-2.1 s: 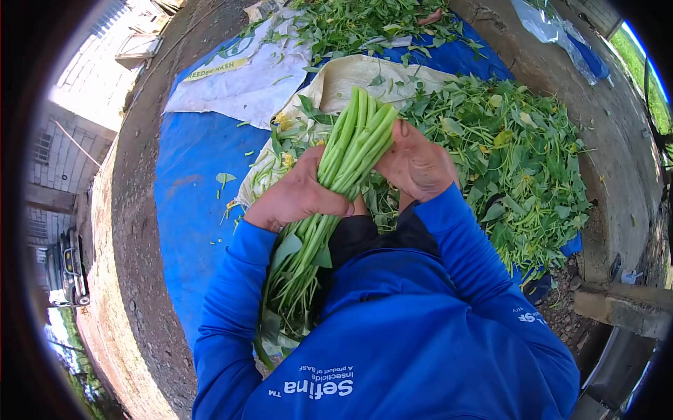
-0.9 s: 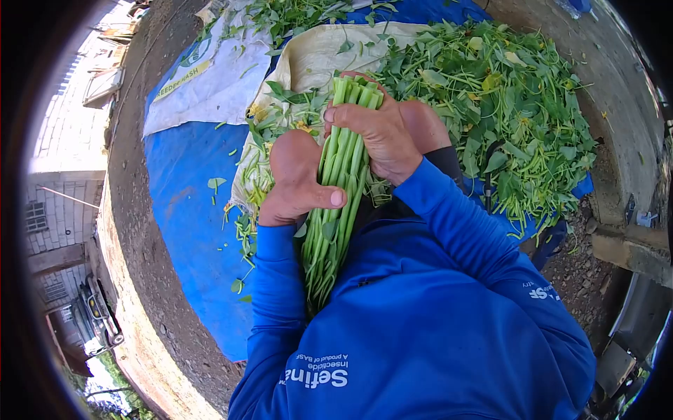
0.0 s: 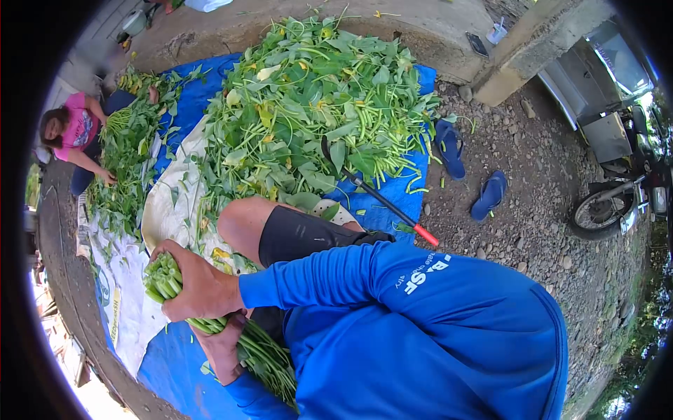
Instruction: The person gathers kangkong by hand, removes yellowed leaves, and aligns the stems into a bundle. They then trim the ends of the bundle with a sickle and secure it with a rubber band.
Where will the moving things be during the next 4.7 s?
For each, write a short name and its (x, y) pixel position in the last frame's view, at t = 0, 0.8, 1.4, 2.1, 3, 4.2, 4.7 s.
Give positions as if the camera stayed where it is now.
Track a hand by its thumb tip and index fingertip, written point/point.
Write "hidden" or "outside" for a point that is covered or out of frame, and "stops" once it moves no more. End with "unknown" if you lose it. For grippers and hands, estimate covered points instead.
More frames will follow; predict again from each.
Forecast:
bundle of kangkong: (226, 331) (138, 419) (128, 405) (117, 293) hidden hidden hidden
sickle with red and black handle: (373, 194) (376, 187) (377, 185) (224, 79) (421, 83) (276, 88) (251, 120)
right hand: (169, 311)/(154, 261) (380, 203)/(385, 196) (410, 205)/(413, 199) (245, 102)/(251, 101) (459, 104)/(471, 105) (314, 86)/(334, 80) (244, 141)/(265, 130)

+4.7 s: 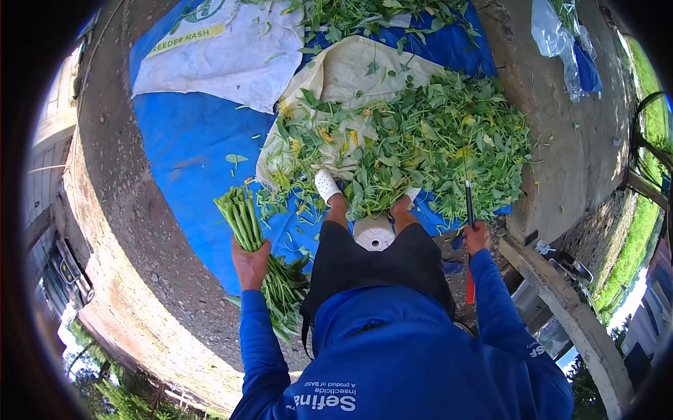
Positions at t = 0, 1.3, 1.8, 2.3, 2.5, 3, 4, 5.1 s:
bundle of kangkong: (263, 265) (307, 248) (305, 260) (289, 280) (339, 315) (480, 344) (523, 410) (503, 400)
sickle with red and black handle: (469, 205) hidden (445, 178) stops
single kangkong stem: hidden (358, 114) (354, 105) (460, 75) (526, 160) (589, 251) hidden hidden
left hand: (266, 240)/(253, 232) (309, 240)/(304, 240) (308, 249)/(300, 250) (308, 267)/(289, 243) (386, 308)/(372, 259) (502, 348)/(539, 289) unknown
right hand: (464, 224)/(468, 226) (378, 115)/(378, 113) (380, 105)/(381, 102) (524, 124)/(514, 99) (591, 197)/(576, 151) (609, 266)/(596, 237) unknown

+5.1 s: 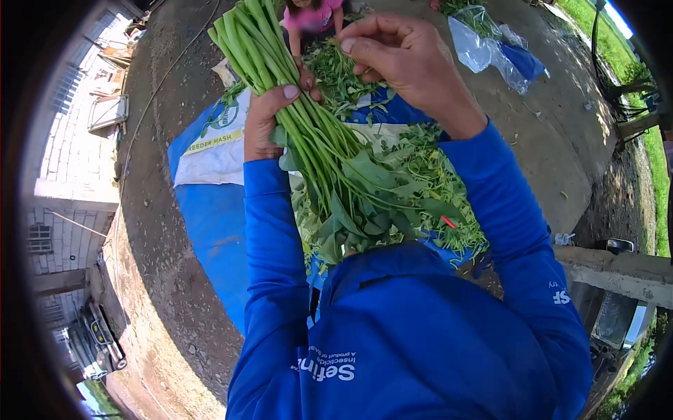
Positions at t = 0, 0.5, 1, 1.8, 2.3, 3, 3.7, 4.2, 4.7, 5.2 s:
bundle of kangkong: (313, 136) (251, 157) (361, 268) (375, 220) (356, 128) (298, 46) outside outside outside outside
sickle with red and black handle: (444, 218) (444, 218) (444, 218) (427, 176) (474, 153) (433, 76) (437, 33) outside outside outside
left hand: (292, 89)/(301, 63) (233, 124)/(238, 98) (367, 266)/(370, 268) (380, 218)/(384, 222) (358, 118)/(364, 117) (299, 40)/(310, 43) outside outside outside outside
right hand: (342, 52)/(339, 47) (440, 163)/(437, 163) (436, 224)/(436, 225) (445, 199)/(448, 196) (477, 171)/(480, 175) (438, 81)/(440, 90) (442, 35)/(444, 40) outside outside outside

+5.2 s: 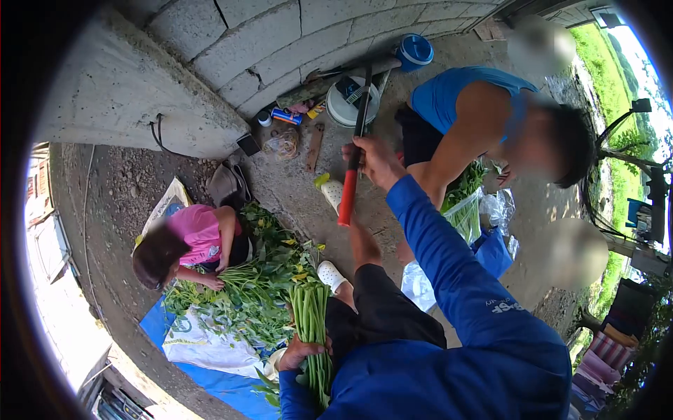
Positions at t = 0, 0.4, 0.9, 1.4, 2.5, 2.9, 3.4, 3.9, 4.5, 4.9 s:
bundle of kangkong: (312, 341) (327, 298) (334, 286) (333, 293) (289, 402) outside (438, 408) (453, 405) (464, 419) (459, 413)
sickle with red and black handle: (359, 131) (339, 80) (328, 65) (317, 73) stops
left hand: (320, 351)/(324, 333) (333, 305)/(338, 295) (337, 290)/(346, 288) (339, 300)/(345, 294) (301, 411)/(295, 390) outside (437, 409)/(443, 390) (464, 407)/(457, 377) (468, 393)/(473, 378) (456, 383)/(455, 388)
right hand: (355, 138)/(353, 143) (338, 71)/(338, 73) (324, 67)/(325, 65) (265, 154)/(266, 153) (332, 196)/(325, 190) (362, 410)/(344, 389) (448, 405)/(444, 392) (466, 392)/(461, 381) (482, 411)/(476, 397) (483, 408)/(475, 392)

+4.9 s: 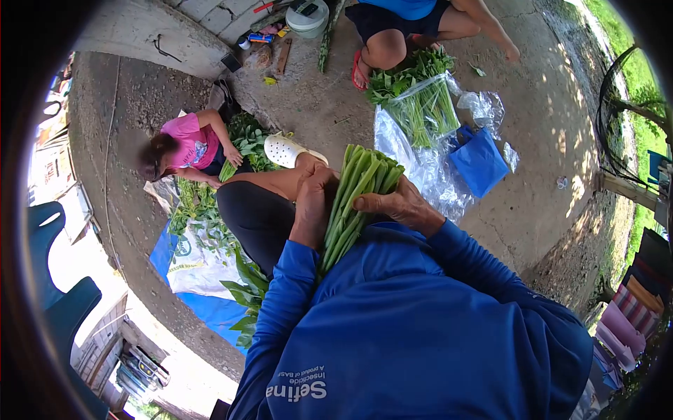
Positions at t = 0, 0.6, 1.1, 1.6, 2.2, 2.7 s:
bundle of kangkong: (339, 231) (353, 230) (331, 221) (328, 232) (330, 225) (270, 223)
rubber band: hidden (422, 168) (346, 213) (347, 209) (337, 207) (279, 196)
left hand: (332, 172)/(329, 179) (351, 172)/(341, 187) (313, 190)/(317, 192) (293, 177)/(327, 193) (303, 180)/(318, 185) (274, 226)/(289, 197)
right hand: (364, 211)/(352, 181) (440, 182)/(402, 163) (381, 221)/(384, 205) (382, 196)/(394, 188) (363, 160)/(351, 183) (300, 199)/(297, 187)

